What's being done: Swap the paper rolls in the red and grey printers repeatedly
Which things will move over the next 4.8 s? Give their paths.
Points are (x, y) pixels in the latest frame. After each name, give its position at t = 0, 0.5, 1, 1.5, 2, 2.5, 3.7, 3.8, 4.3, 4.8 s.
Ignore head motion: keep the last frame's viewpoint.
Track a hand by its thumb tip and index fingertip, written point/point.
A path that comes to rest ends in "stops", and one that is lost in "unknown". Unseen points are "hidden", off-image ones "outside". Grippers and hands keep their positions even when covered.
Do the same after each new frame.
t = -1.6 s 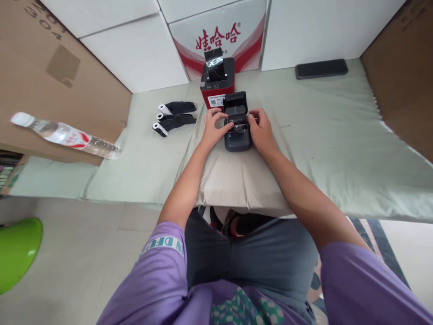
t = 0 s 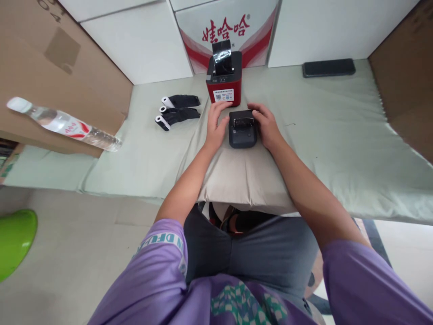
grey portable printer: (242, 129) (243, 130) (243, 130) (243, 129) (243, 129) (244, 129) (260, 84) (260, 82) (259, 86) (259, 86)
red receipt printer: (225, 80) (225, 80) (225, 80) (225, 80) (225, 80) (225, 80) (225, 80) (225, 80) (226, 79) (223, 115)
left hand: (229, 114)/(232, 105) (237, 117)/(239, 106) (231, 116)/(233, 110) (230, 120)/(232, 113) (227, 119)/(230, 115) (228, 121)/(231, 118) (231, 124)/(233, 115) (230, 123)/(233, 115) (216, 80)/(212, 71) (214, 122)/(211, 115)
right hand: (249, 108)/(246, 106) (244, 115)/(245, 106) (250, 111)/(251, 107) (249, 112)/(250, 110) (250, 112)/(250, 110) (250, 114)/(251, 110) (244, 99)/(277, 75) (246, 98)/(279, 76) (221, 96)/(240, 73) (226, 136)/(237, 112)

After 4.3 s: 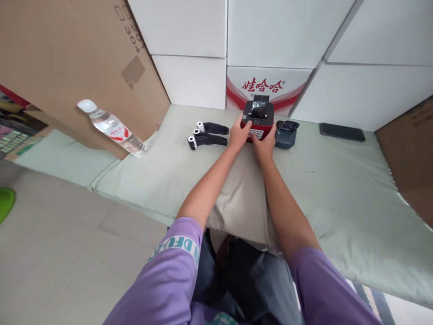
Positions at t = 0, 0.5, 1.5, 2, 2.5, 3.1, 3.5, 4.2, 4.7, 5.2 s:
red receipt printer: (258, 122) (255, 153) (256, 152) (255, 152) (254, 152) (252, 150) (252, 148) (253, 149) (253, 153) (255, 154)
left hand: (249, 121)/(247, 113) (246, 157)/(243, 149) (243, 160)/(239, 156) (219, 245)/(221, 247) (188, 215)/(194, 199) (212, 170)/(207, 182) (242, 171)/(233, 151) (243, 167)/(235, 146) (236, 174)/(235, 153) (233, 175)/(236, 154)
right hand: (249, 133)/(269, 120) (252, 170)/(266, 152) (250, 173)/(270, 157) (250, 173)/(270, 157) (250, 173)/(267, 157) (245, 176)/(266, 159) (244, 176)/(265, 157) (242, 176)/(266, 151) (256, 176)/(266, 156) (261, 152)/(257, 151)

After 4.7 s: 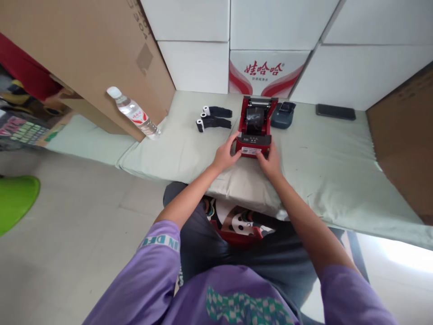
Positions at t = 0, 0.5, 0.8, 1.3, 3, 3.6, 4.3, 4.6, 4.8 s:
red receipt printer: (254, 132) (256, 133) (256, 133) (256, 138) (258, 122) (254, 131) stops
white paper roll with black tail: (201, 125) (201, 125) (201, 125) (201, 125) (202, 124) (263, 107) (261, 124) (259, 128) (258, 130)
glossy black paper roll: (254, 121) (255, 125) (253, 126) (238, 116) (204, 136) stops
left hand: (240, 151)/(239, 133) (237, 152)/(239, 134) (237, 151)/(239, 133) (238, 150)/(240, 133) (242, 149)/(243, 149) (241, 149)/(243, 134) stops
right hand: (256, 150)/(266, 134) (262, 131)/(258, 131) (258, 131)/(255, 129) (231, 119)/(231, 104) (203, 125)/(197, 125) (266, 105)/(263, 110) (257, 131)/(255, 126) unknown

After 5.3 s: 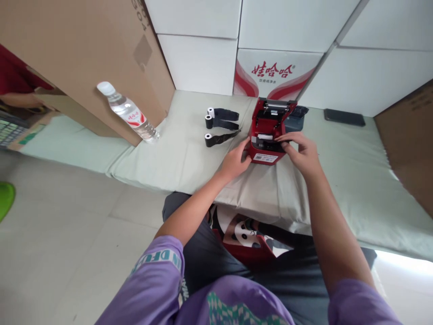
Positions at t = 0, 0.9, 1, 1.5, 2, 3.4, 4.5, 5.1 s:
red receipt printer: (269, 136) (271, 138) (270, 140) (270, 139) (270, 138) (270, 140) (268, 113) (267, 109)
left hand: (248, 156)/(250, 138) (257, 161)/(267, 150) (258, 163)/(268, 155) (258, 166)/(270, 162) (257, 167)/(268, 160) (260, 157)/(258, 135) (263, 122)/(253, 103) (259, 124)/(251, 107)

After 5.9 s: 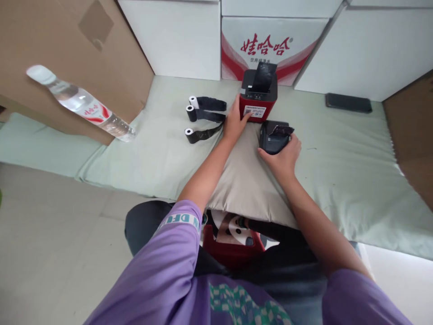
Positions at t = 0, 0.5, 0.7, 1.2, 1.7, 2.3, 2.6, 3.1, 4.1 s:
left hand: (252, 109)/(241, 93) (255, 132)/(261, 129) (253, 137)/(260, 131) (255, 145)/(258, 120) (251, 143)/(261, 132) (251, 142)/(262, 129) (251, 142)/(262, 130) (251, 142)/(261, 130) (248, 145)/(264, 134)
right hand: (259, 151)/(287, 133) (258, 148)/(286, 131) (257, 147)/(284, 131) (260, 142)/(285, 131) (258, 145)/(286, 131) (257, 145)/(290, 130) (260, 143)/(295, 127) stops

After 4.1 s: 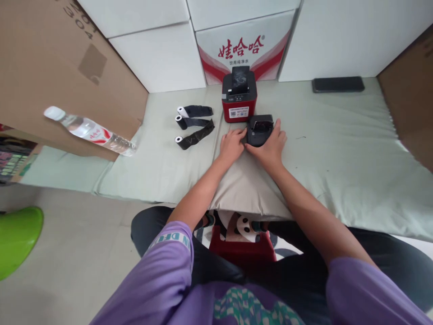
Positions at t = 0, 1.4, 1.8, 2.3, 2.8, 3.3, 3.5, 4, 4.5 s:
grey portable printer: (260, 130) (260, 129) (243, 137) stops
small black paper roll: hidden hidden (243, 134) (243, 134) (242, 134) (238, 128) (172, 109) (163, 120) (176, 130)
left hand: (237, 142)/(251, 129) (243, 134)/(255, 122) (233, 122)/(236, 112) (238, 122)/(239, 124) (241, 135)/(244, 133) (239, 119)/(238, 115) (184, 111)/(175, 100) (172, 116)/(160, 116) (185, 130)/(178, 126)
right hand: (247, 141)/(278, 117) (244, 140)/(279, 110) (228, 155)/(258, 124) (291, 111)/(274, 117) (267, 119)/(260, 123) (256, 124)/(256, 127) (256, 124)/(256, 128) (254, 128)/(255, 132) (259, 132)/(256, 132)

